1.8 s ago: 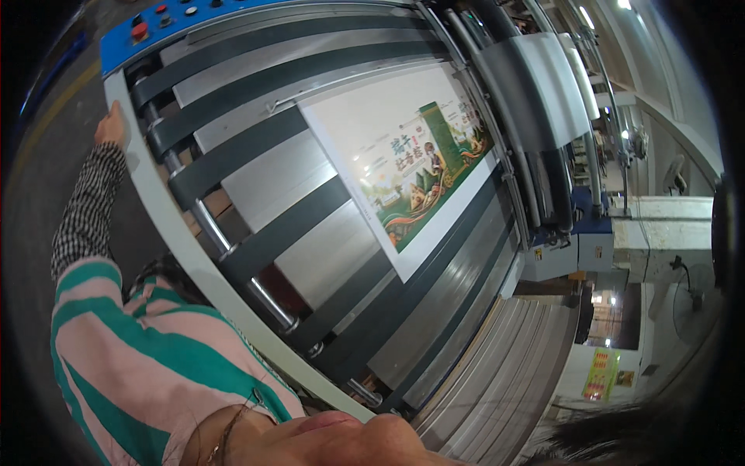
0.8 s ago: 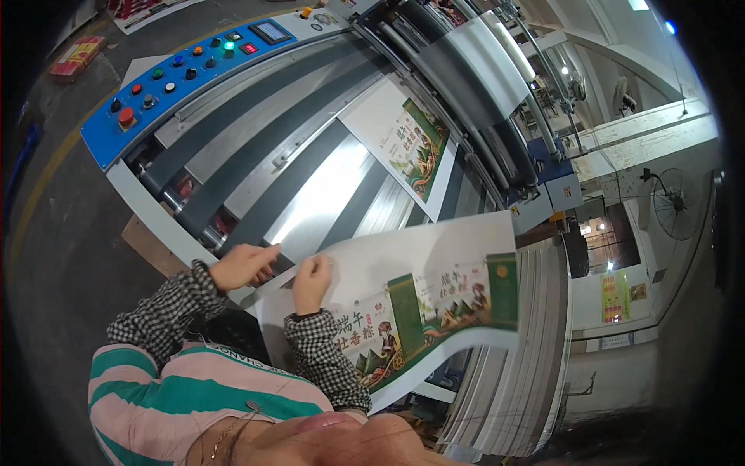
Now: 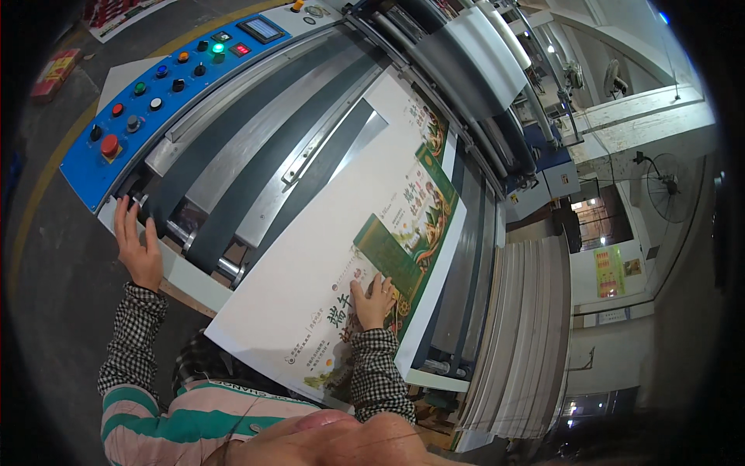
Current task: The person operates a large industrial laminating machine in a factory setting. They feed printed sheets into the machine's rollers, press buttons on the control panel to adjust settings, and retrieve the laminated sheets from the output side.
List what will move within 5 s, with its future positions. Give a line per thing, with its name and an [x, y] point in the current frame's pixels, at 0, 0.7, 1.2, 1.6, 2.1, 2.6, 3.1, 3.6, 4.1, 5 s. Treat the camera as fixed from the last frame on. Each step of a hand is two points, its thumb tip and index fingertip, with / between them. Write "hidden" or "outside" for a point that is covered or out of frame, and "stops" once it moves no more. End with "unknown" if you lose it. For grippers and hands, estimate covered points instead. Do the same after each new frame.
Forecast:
white sheet with green print: [353, 250] [357, 217] [364, 186] [370, 174] [381, 167] stops
white sheet with green print: hidden hidden hidden hidden hidden hidden [522, 385] [400, 360] [321, 321] [308, 281]
left hand: [145, 220]/[135, 201] [143, 224]/[141, 209] [136, 234]/[131, 211] [133, 235]/[127, 209] [91, 228]/[72, 222] [66, 249]/[66, 257] [99, 276]/[87, 282] [287, 334]/[277, 333] [217, 337]/[215, 327] [141, 308]/[142, 298]
right hand: [353, 284]/[379, 275] [351, 260]/[377, 247] [366, 232]/[390, 223] [390, 211]/[402, 205] [530, 331]/[538, 332] [549, 429]/[552, 435] [461, 400]/[458, 405] [309, 339]/[305, 349] [330, 355]/[357, 350] [316, 342]/[345, 327]

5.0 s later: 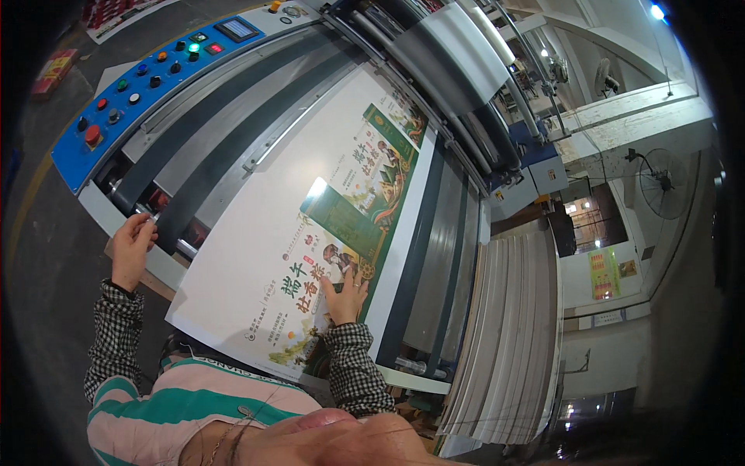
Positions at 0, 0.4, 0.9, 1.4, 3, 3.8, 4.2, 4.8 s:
white sheet with green print: [318, 218] [313, 232] [351, 374] outside [267, 457] [275, 406] outside outside
white sheet with green print: hidden hidden hidden hidden outside [271, 429] [268, 451] outside
left hand: [149, 223]/[151, 216] [133, 259]/[135, 249] [153, 291]/[153, 283] [180, 344]/[177, 330] [239, 392]/[216, 348] [242, 350]/[220, 304] outside/[200, 439] unknown
right hand: [323, 280]/[352, 268] [320, 276]/[344, 264] [526, 408]/[534, 412] [474, 446]/[474, 449] [285, 459]/[283, 460] [268, 446]/[295, 432] [268, 464]/[288, 444] outside/[287, 450]

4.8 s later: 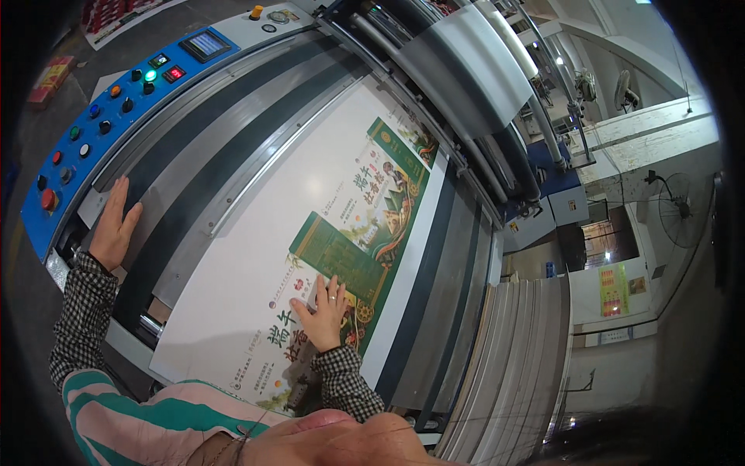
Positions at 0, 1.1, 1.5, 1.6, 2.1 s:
white sheet with green print: [305, 245] [302, 315] stops
right hand: [293, 301]/[322, 277] [523, 459]/[522, 460] outside outside [322, 444]/[324, 441]

